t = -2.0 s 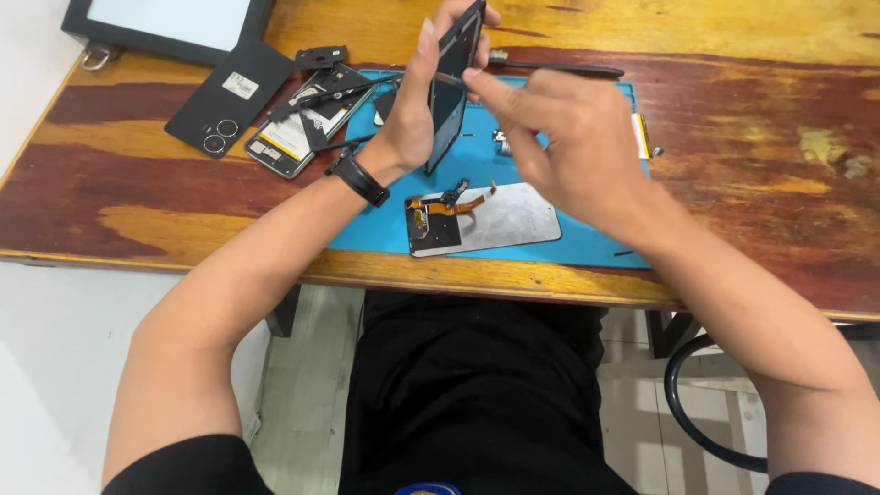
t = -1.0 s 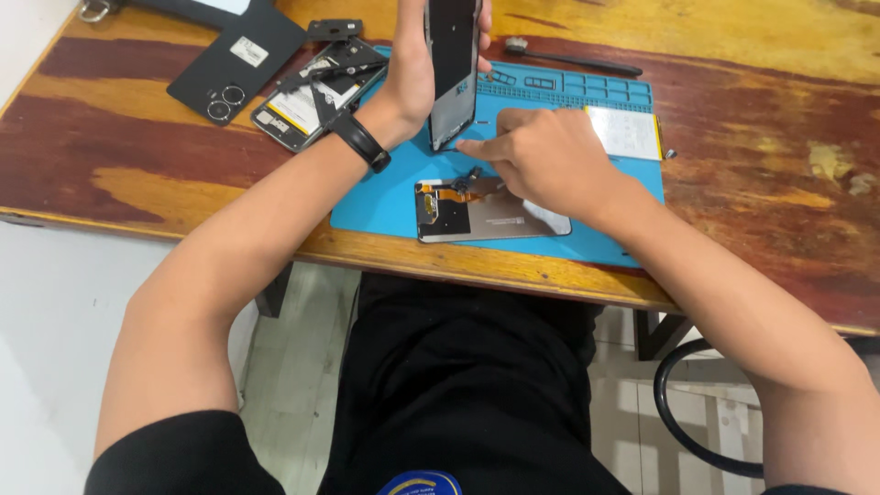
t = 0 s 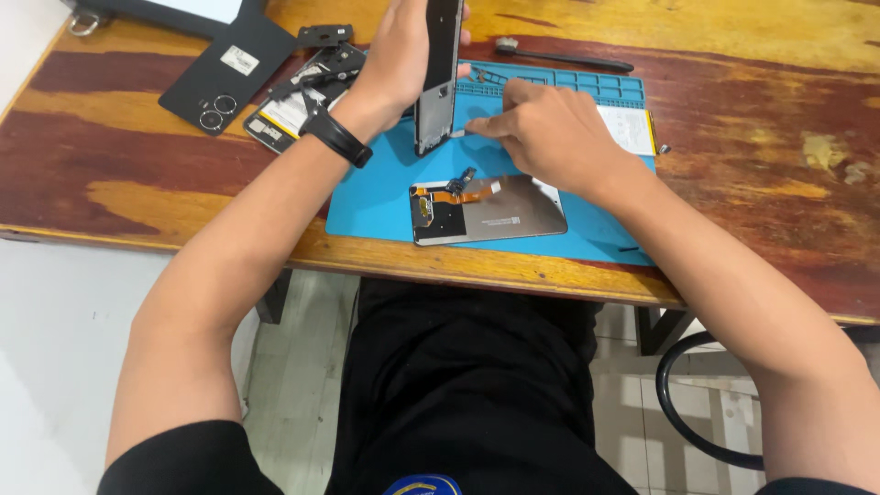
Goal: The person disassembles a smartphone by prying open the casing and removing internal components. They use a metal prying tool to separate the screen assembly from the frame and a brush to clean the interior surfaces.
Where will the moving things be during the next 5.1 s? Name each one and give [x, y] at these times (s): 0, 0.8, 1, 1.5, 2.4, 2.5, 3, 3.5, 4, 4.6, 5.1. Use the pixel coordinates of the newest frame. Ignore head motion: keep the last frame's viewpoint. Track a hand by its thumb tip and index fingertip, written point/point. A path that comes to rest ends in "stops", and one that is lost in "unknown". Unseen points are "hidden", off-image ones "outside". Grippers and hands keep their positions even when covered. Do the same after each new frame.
black and silver phone frame: [439, 71] [440, 85] [442, 87] [450, 86] [451, 96] [449, 96] [449, 93] [449, 89] [452, 90] [453, 97] [453, 99]
metal pry tool with blue handle: [459, 133] [435, 164] [442, 149] [507, 54] [470, 119] [452, 139] [449, 140] [436, 155] [424, 171] [475, 111] [509, 68]
left hand: outside/[458, 14] outside/[467, 62] [452, 0]/[469, 67] [468, 3]/[477, 80] [469, 19]/[471, 97] [470, 13]/[471, 94] [470, 9]/[472, 91] [467, 10]/[468, 92] [469, 13]/[471, 91] [473, 14]/[476, 94] [477, 20]/[478, 98]
right hand: [496, 134]/[469, 126] [482, 166]/[444, 157] [491, 153]/[451, 140] [540, 62]/[520, 52] [507, 125]/[474, 111] [484, 145]/[462, 137] [484, 145]/[461, 135] [476, 169]/[448, 152] [466, 184]/[435, 170] [515, 121]/[486, 107] [542, 75]/[525, 59]

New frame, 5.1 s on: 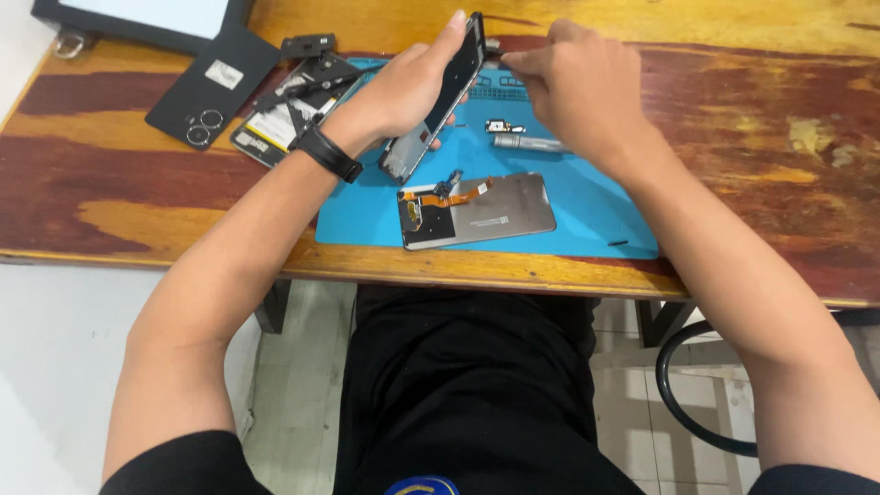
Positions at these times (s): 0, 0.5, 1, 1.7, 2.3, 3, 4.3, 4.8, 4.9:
black and silver phone frame: [439, 99] [436, 96] [431, 117] [430, 118] [435, 123] [433, 117] [442, 66] stops
metal pry tool with blue handle: [494, 65] [506, 51] [514, 20] [493, 43] [515, 41] [540, 38] [526, 49] [527, 44] [530, 34]
left hand: [458, 18]/[464, 96] [453, 10]/[468, 87] [460, 35]/[477, 100] [457, 36]/[472, 95] [471, 47]/[482, 116] [456, 38]/[489, 97] [445, 9]/outside [452, 20]/outside [455, 21]/[468, 3]
right hand: [527, 71]/[509, 55] [533, 63]/[513, 51] [543, 37]/[535, 23] [520, 68]/[503, 36] [539, 80]/[539, 83] [547, 40]/[549, 38] [520, 50]/[523, 45] [525, 46]/[524, 36] [530, 44]/[528, 23]

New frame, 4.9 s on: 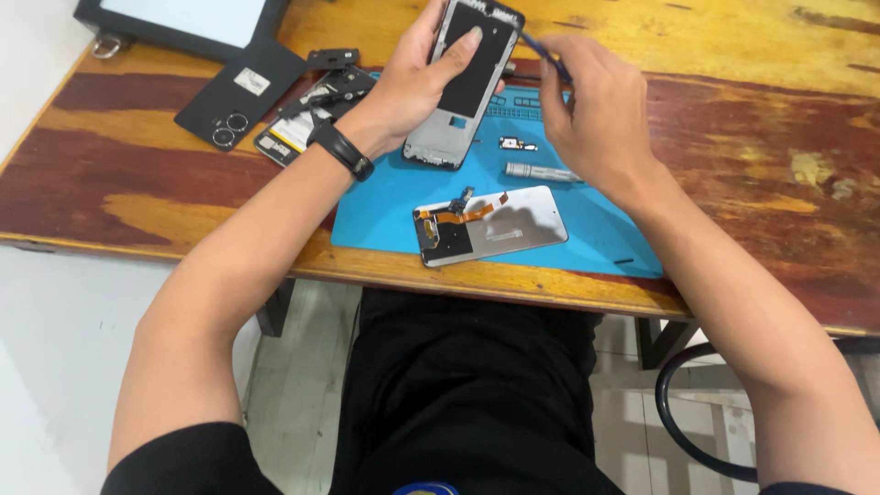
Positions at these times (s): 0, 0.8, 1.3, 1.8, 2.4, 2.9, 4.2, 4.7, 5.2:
black and silver phone frame: [462, 83] [474, 85] [475, 88] [475, 83] [476, 86] [478, 88] [479, 86] [478, 93] [476, 85]
metal pry tool with blue handle: [547, 56] [538, 48] [531, 43] [531, 42] [533, 42] [530, 46] [530, 44] [528, 53] [536, 44]
left hand: [476, 41]/[488, 24] [489, 48]/[502, 33] [492, 45]/[503, 24] [493, 47]/[505, 25] [497, 52]/[506, 30] [498, 51]/[508, 28] [497, 53]/[506, 40] stops

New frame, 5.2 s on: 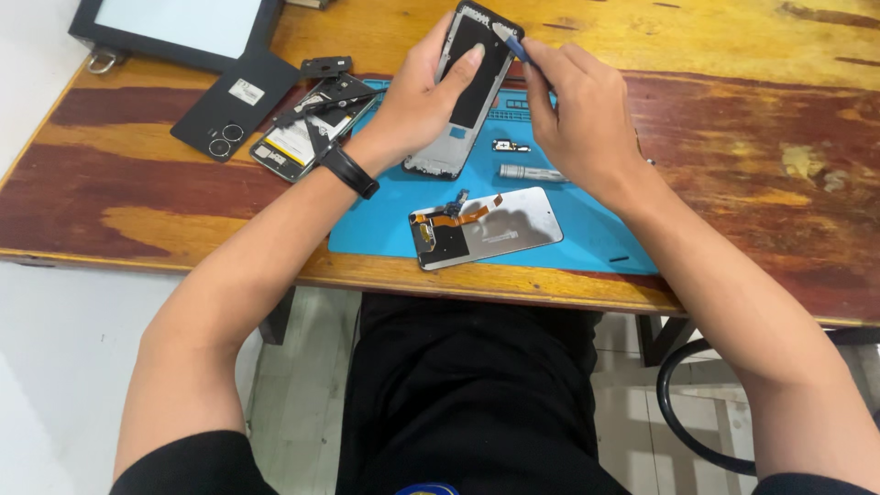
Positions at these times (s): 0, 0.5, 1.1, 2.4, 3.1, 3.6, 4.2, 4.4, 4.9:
black and silver phone frame: [463, 92] [441, 89] [423, 77] [503, 167] [450, 94] [448, 95] [448, 98] stops
metal pry tool with blue handle: hidden [523, 87] [513, 125] stops
black cleaning brush: [517, 80] [517, 80] [544, 78] [561, 17] [530, 35] [479, 106] [529, 100] [514, 116] [519, 144]
left hand: [482, 56]/[492, 44] outside/[467, 27] outside/[470, 24] [544, 192]/[576, 153] outside outside [410, 1]/[487, 9] outside/[495, 6] outside/[487, 12]
right hand: [529, 73]/[524, 47] [543, 82]/[554, 90] [552, 91]/[550, 80] [579, 13]/[581, 38] [543, 50]/[559, 47] [487, 124]/[509, 119] [540, 102]/[577, 101] [528, 117]/[568, 115] [533, 153]/[563, 142]

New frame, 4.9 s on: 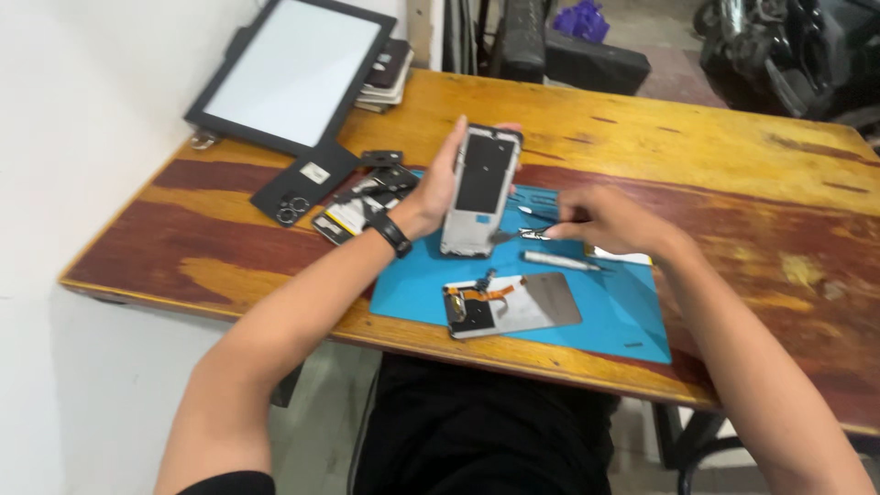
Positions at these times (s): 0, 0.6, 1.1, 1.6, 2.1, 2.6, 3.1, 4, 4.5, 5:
black and silver phone frame: [481, 191] [482, 188] [483, 187] [485, 193] [485, 189] [484, 199] [469, 199] [478, 201] [485, 190] [500, 189]
black cleaning brush: [542, 230] [521, 245] [546, 213] [588, 154] [517, 230] [503, 243] [477, 258] [543, 225] [507, 239] [523, 188]
silver precision screwdriver: [562, 261] [568, 278] [628, 297] stops
left hand: [462, 113]/[521, 128] [464, 114]/[521, 127] [467, 115]/[523, 127] [471, 117]/[525, 130] [468, 119]/[523, 133] [465, 124]/[519, 158] [439, 127]/[499, 162] [449, 135]/[510, 166] [455, 122]/[522, 147] [468, 129]/[515, 152]
right hand: [552, 238]/[578, 232] [536, 250]/[568, 249] [562, 223]/[587, 216] [602, 161]/[625, 173] [532, 239]/[555, 224] [527, 246]/[561, 229] [495, 263]/[542, 253] [563, 218]/[568, 216] [533, 229]/[539, 222] [558, 182]/[570, 179]

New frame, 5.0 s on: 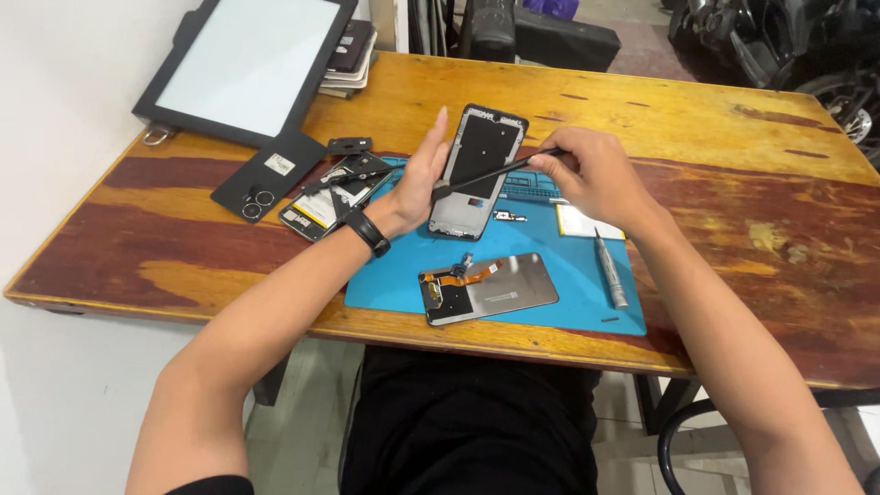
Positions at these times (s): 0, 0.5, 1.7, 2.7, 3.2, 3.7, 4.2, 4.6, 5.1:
black and silver phone frame: [477, 172] [467, 172] [464, 174] stops
black cleaning brush: [500, 169] [510, 147] [527, 133] [517, 138] [522, 138] [524, 142] [528, 139] [517, 144] [527, 143]
left hand: [439, 110]/[490, 132] [424, 113]/[502, 153] [436, 116]/[500, 155] [434, 120]/[491, 149] [439, 125]/[491, 162] stops
right hand: [535, 161]/[547, 156] [547, 149]/[558, 153] [559, 144]/[561, 160] [548, 152]/[567, 170] [552, 149]/[558, 153] [551, 151]/[557, 156] [551, 151]/[558, 155] [543, 158]/[553, 172] [552, 149]/[557, 156]

